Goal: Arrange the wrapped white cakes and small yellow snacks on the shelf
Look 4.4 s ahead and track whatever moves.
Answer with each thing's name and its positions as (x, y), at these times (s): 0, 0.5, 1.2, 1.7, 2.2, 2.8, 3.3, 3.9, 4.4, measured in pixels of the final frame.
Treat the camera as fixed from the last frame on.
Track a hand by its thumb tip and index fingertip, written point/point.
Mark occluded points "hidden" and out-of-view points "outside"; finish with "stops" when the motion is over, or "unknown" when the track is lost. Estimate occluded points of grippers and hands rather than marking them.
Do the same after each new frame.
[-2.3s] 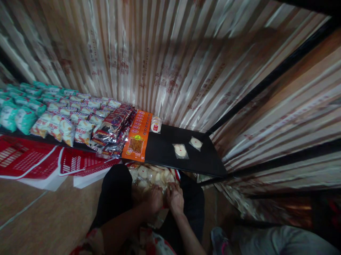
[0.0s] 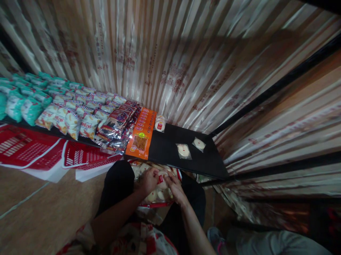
wrapped white cake with red label: (160, 178) (163, 177) (159, 159) (160, 151) (161, 143) (162, 137) (162, 132) (161, 130) (161, 129)
right hand: (165, 175)/(162, 171) (164, 164)/(164, 169) (165, 159)/(162, 158) (166, 151)/(163, 151) (166, 144)/(163, 143) (166, 137)/(164, 137) (166, 133)/(165, 133) stops

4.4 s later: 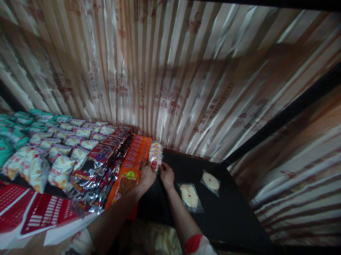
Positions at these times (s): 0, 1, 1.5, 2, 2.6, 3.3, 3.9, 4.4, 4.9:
left hand: (151, 169)/(152, 164) (151, 179)/(154, 174) (154, 214)/(160, 210) outside outside outside outside outside/(148, 246) unknown
right hand: (161, 166)/(160, 163) (160, 175)/(162, 170) (161, 208)/(157, 199) outside/(158, 244) outside outside outside/(160, 249) unknown

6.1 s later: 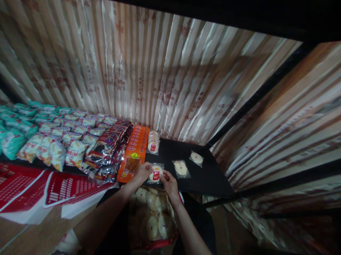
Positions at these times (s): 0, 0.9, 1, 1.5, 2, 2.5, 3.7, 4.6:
wrapped white cake with red label: (156, 174) (155, 160) (155, 159) (154, 154) (154, 151) stops
left hand: (152, 170)/(153, 169) (149, 159)/(150, 155) (148, 158)/(150, 153) (149, 154)/(151, 151) (149, 154)/(151, 150) (149, 154)/(151, 150) (152, 158)/(152, 154) (154, 190)/(157, 190)
right hand: (159, 174)/(160, 171) (158, 160)/(158, 160) (158, 159)/(158, 159) (158, 154)/(158, 155) (158, 152)/(157, 152) (158, 152)/(158, 151) (157, 155)/(161, 153) (159, 190)/(154, 185)

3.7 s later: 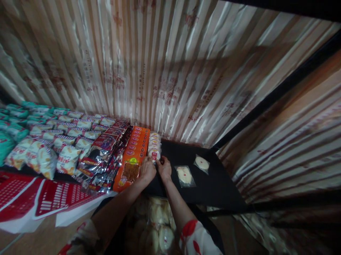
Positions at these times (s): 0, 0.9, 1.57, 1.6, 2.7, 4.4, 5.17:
wrapped white cake with red label: hidden hidden hidden hidden (157, 217) (160, 201) (157, 189)
left hand: (152, 164)/(152, 159) (154, 202)/(157, 202) (152, 213)/(156, 203) (152, 213)/(156, 204) (152, 218)/(157, 208) (154, 203)/(155, 200) (151, 186)/(152, 185)
right hand: (158, 161)/(162, 157) (159, 202)/(154, 195) (159, 209)/(154, 201) (159, 209)/(154, 201) (160, 223)/(156, 220) unknown

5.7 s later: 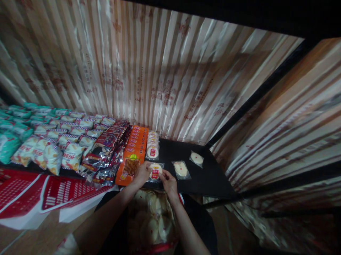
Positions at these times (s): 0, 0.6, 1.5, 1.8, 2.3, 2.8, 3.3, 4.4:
wrapped white cake with red label: (155, 172) (154, 164) (154, 157) stops
left hand: (150, 169)/(152, 166) (147, 163)/(150, 161) (147, 157)/(149, 154) (147, 157)/(149, 153) (147, 158)/(149, 153) (147, 159)/(148, 153) (147, 163)/(148, 157) (157, 200)/(160, 196)
right hand: (159, 173)/(159, 170) (158, 164)/(157, 163) (157, 158)/(157, 157) (158, 158)/(158, 157) (158, 157)/(159, 155) (157, 157)/(158, 155) (156, 161)/(161, 157) (162, 200)/(157, 194)

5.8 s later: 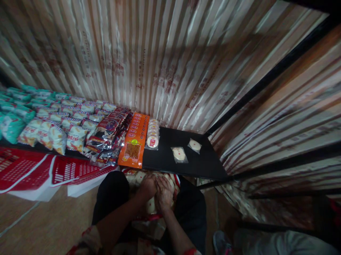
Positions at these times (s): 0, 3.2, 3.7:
left hand: (156, 181)/(159, 180) (151, 164)/(152, 166) (150, 157)/(152, 158)
right hand: (159, 184)/(155, 178) (162, 171)/(161, 168) (161, 163)/(159, 161)

